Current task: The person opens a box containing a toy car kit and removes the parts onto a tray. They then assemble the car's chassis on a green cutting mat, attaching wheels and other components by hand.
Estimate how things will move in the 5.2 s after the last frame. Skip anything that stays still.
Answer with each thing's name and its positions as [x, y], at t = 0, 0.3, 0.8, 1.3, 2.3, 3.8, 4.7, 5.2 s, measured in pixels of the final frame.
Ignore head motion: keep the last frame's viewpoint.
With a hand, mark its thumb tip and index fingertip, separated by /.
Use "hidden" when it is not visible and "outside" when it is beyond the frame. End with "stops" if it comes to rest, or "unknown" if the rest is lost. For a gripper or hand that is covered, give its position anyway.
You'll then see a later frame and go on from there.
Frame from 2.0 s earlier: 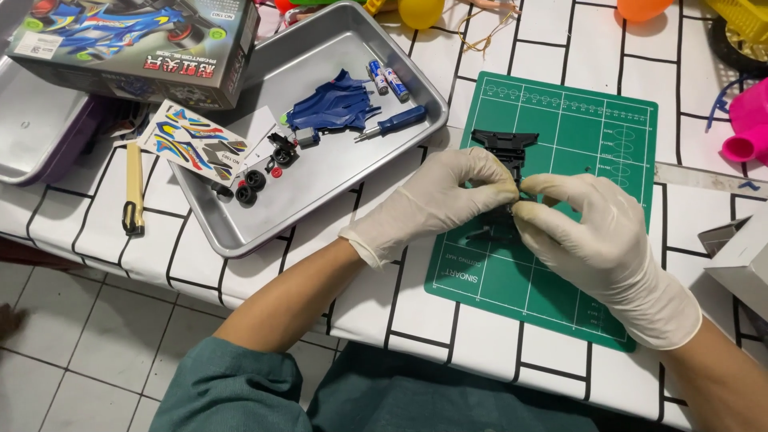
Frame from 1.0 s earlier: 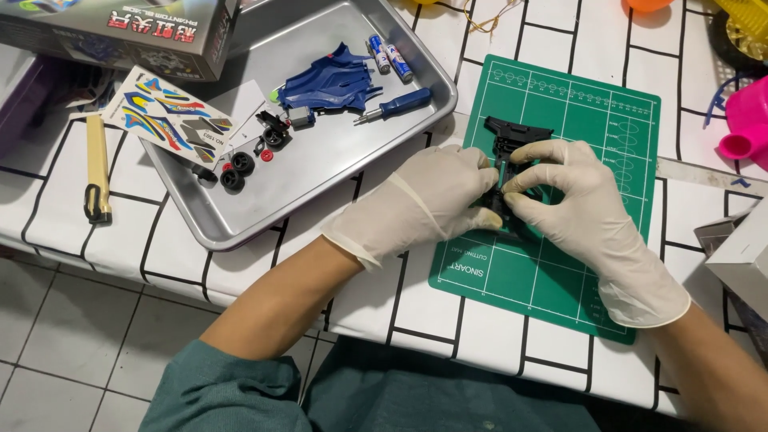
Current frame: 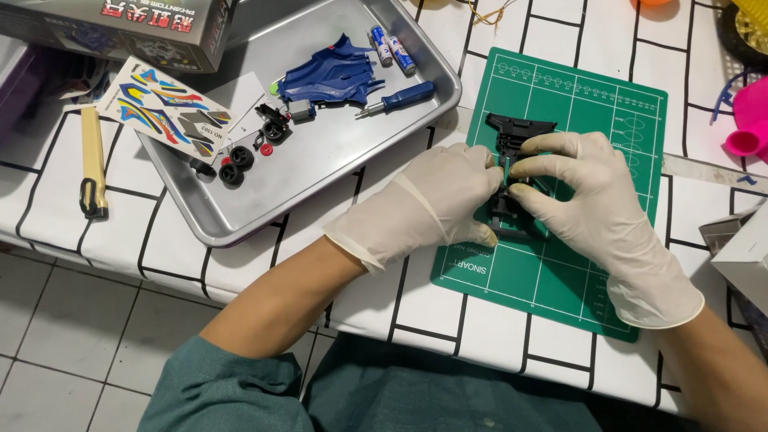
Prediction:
blue car body shell: [330, 74] [330, 74] [330, 74] [330, 74] [330, 74] [328, 28] [355, 75] [355, 75]
small flat black plastic cover: [271, 114] [271, 114] [271, 114] [271, 114] [271, 114] [271, 114] [271, 114] [294, 109]
left hand: [491, 246]/[485, 187] [490, 246]/[487, 185] [492, 246]/[485, 191] [493, 245]/[491, 187] [494, 245]/[486, 191] [324, 62]/[307, 20] [260, 87]/[257, 72] [281, 117]/[279, 98]
right hand: [513, 189]/[512, 176] [508, 192]/[506, 176] [510, 198]/[507, 187] [511, 198]/[512, 184] [520, 192]/[514, 181] [575, 166]/[578, 163] [571, 168]/[569, 162] [572, 170]/[570, 162]

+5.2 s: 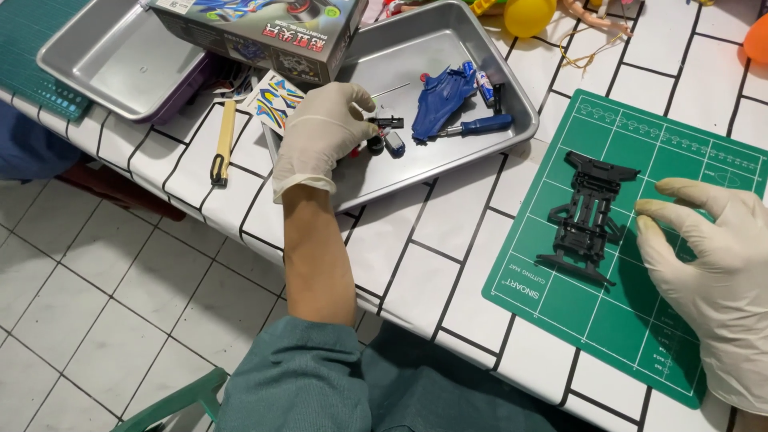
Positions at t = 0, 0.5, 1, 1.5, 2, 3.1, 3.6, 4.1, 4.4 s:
small flat black plastic cover: [386, 122] [385, 112] [368, 94] hidden hidden [360, 102] stops
left hand: [373, 128]/[374, 112] [365, 120]/[376, 113] [339, 109]/[358, 98] [371, 116]/[370, 109] [369, 118]/[376, 114] [591, 225]/[584, 235] [593, 207]/[599, 199] [564, 271]/[583, 202] [563, 272]/[581, 208]
right hand: [642, 213]/[641, 205] [641, 212]/[641, 204] [640, 211]/[641, 203] [639, 212]/[638, 205] [643, 210]/[642, 204] [599, 234]/[600, 239] [615, 238]/[624, 235] [602, 240]/[604, 235] [598, 237]/[602, 234]

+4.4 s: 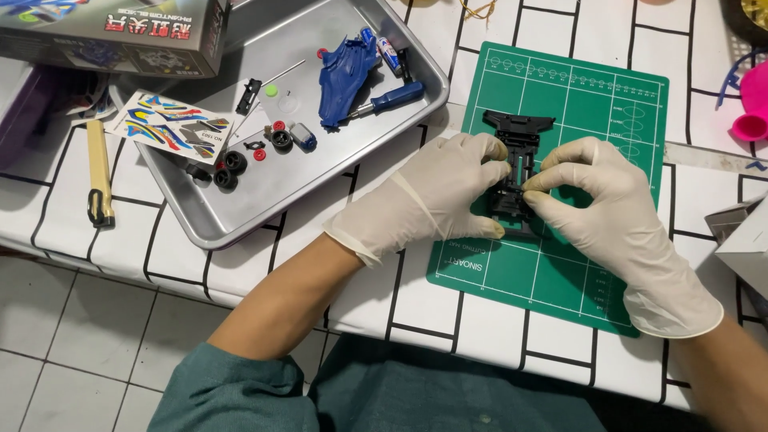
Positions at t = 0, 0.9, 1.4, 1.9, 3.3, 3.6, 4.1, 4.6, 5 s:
right hand: [527, 197]/[530, 193] [526, 193]/[521, 188] [518, 194]/[523, 189] [537, 180]/[529, 170] [540, 191]/[523, 180] stops

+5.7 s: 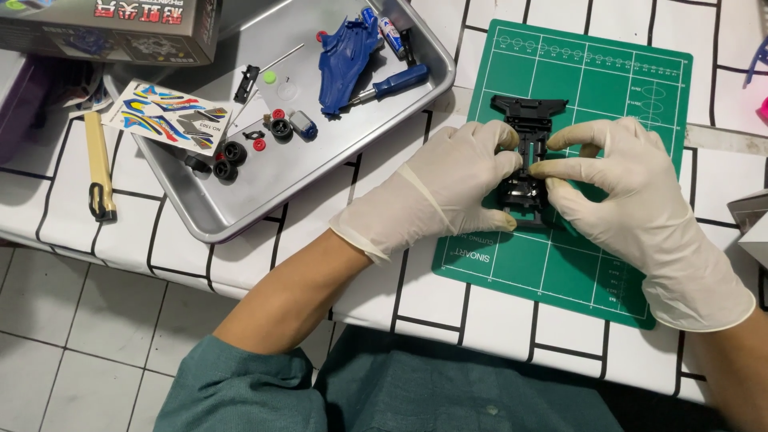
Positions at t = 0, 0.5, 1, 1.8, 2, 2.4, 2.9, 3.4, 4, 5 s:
black toy car chassis: [526, 163] [525, 163] [525, 163] [526, 164] [527, 163] [526, 164] [527, 163] [529, 165] [547, 122] [547, 122]
left hand: [514, 228]/[514, 161] [514, 228]/[513, 162] [514, 228]/[514, 161] [514, 228]/[515, 162] [513, 228]/[514, 162] [513, 228]/[514, 162] [513, 229]/[515, 160] [527, 216]/[529, 158] [384, 102]/[394, 64] [302, 139]/[319, 119]
right hand: [552, 181]/[535, 172] [553, 181]/[536, 172] [551, 181]/[535, 172] [551, 178]/[536, 169] [545, 176]/[537, 161] [549, 180]/[536, 167] [551, 179]/[536, 167] [560, 168]/[548, 152] [578, 161]/[566, 141] [572, 161]/[564, 138]

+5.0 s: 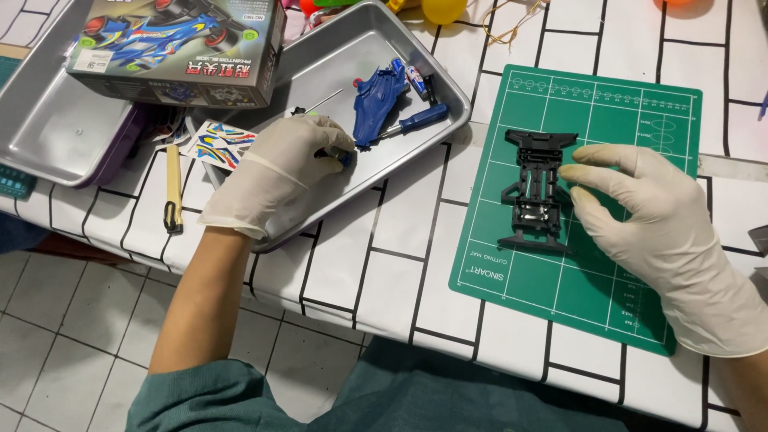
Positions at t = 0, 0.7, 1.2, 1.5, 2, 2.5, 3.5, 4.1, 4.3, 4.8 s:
small silver and blue motor: [341, 156] [506, 183] [583, 206] [583, 212] stops
left hand: [336, 168]/[351, 151] [512, 195]/[511, 161] [588, 225]/[583, 197] [586, 228]/[584, 198] [584, 227]/[581, 201] [584, 226]/[589, 201] [581, 225]/[586, 202] [574, 222]/[582, 197] [569, 226]/[577, 197] [569, 214]/[575, 193]
right hand: [575, 187]/[565, 166] [565, 213]/[572, 164] [577, 225]/[586, 183] [572, 225]/[585, 191] [571, 229]/[587, 191] [573, 229]/[591, 189] [571, 227]/[592, 188] [569, 228]/[595, 187] [567, 226]/[594, 186] [566, 218]/[590, 185]

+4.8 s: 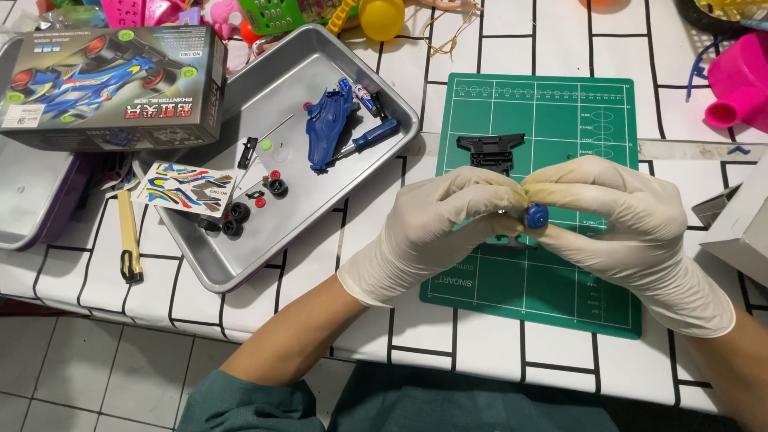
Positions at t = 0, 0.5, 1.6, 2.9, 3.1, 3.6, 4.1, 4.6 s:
black toy car chassis: [492, 158] [492, 158] [491, 194] stops
small silver and blue motor: [534, 216] [532, 208] [507, 204] [493, 210] [493, 211] [494, 212] [491, 215] [487, 217]
left hand: [521, 218]/[520, 199] [484, 169]/[486, 160] [478, 188]/[485, 179] [482, 206]/[479, 200] [485, 206]/[480, 207] [486, 208]/[480, 207] stops
right hand: [517, 223]/[533, 190] [520, 211]/[532, 189] [513, 219]/[516, 183] [493, 219]/[493, 199] [493, 220]/[494, 202] [497, 221]/[493, 203] [491, 219]/[488, 205] [490, 218]/[489, 206]

